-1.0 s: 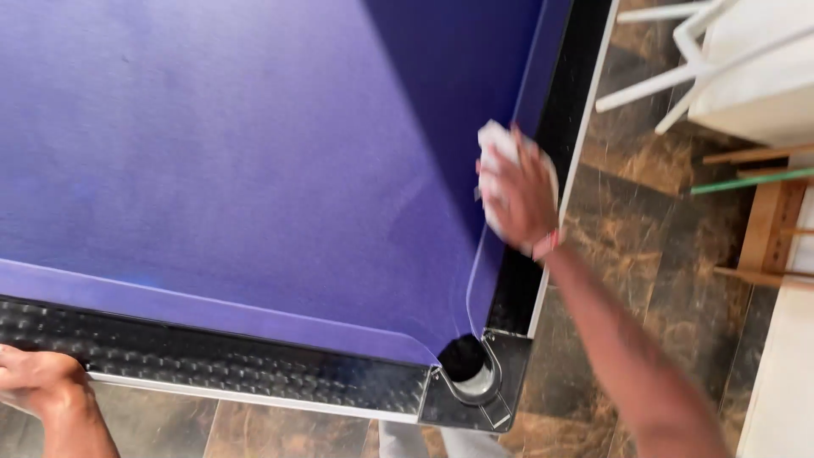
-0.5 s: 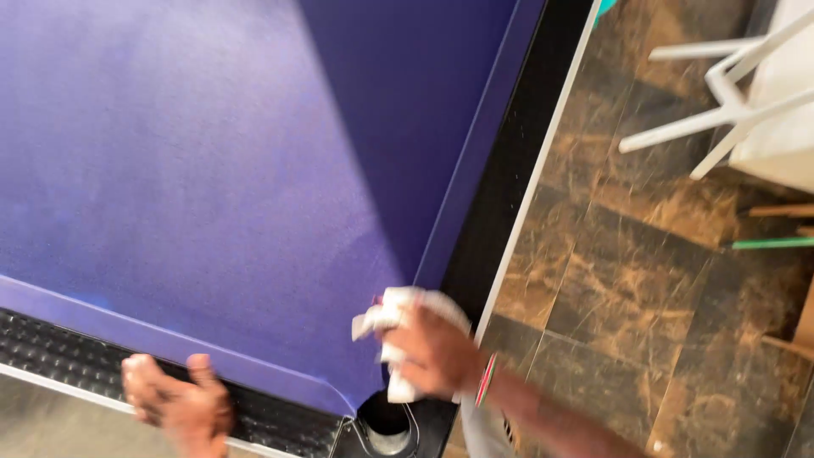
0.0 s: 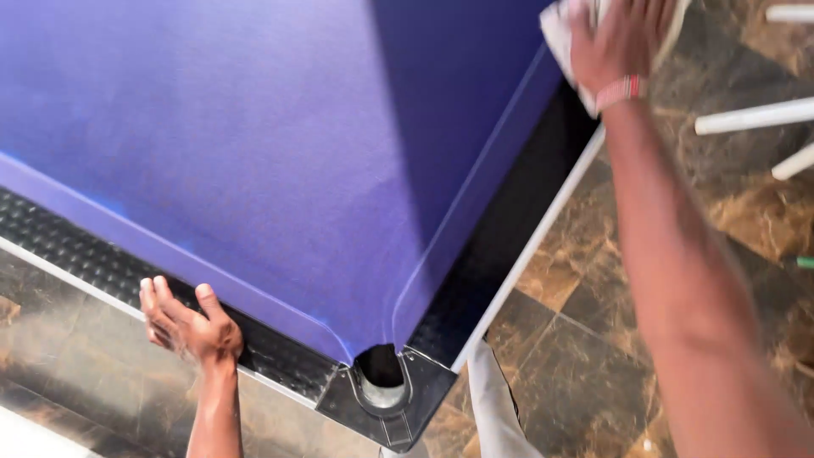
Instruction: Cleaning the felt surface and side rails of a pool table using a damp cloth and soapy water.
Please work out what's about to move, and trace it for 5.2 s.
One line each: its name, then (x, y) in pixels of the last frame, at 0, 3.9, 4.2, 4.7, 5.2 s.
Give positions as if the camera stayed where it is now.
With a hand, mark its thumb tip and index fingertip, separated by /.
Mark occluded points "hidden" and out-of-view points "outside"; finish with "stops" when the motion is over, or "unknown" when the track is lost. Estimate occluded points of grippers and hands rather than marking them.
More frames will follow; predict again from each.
white cleaning cloth: (598, 36) outside outside outside outside
left hand: (199, 287)/(159, 279) (433, 218)/(401, 195) outside outside outside
right hand: (576, 4)/outside outside outside outside outside

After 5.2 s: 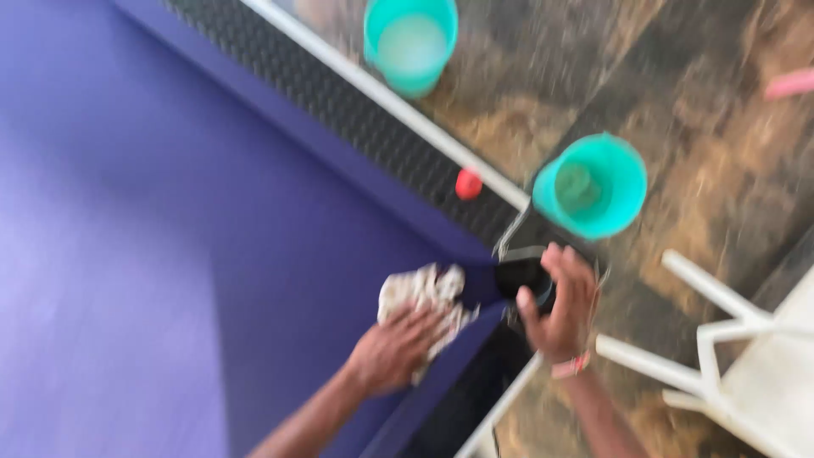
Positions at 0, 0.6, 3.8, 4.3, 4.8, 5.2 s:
white cleaning cloth: (424, 305) (469, 278) (93, 267) (285, 279) (279, 334) (252, 251)
left hand: (426, 356)/(454, 328) (471, 304)/(504, 295) (116, 298)/(89, 260) (302, 315)/(307, 280) (340, 338)/(293, 311) (260, 242)/(224, 227)

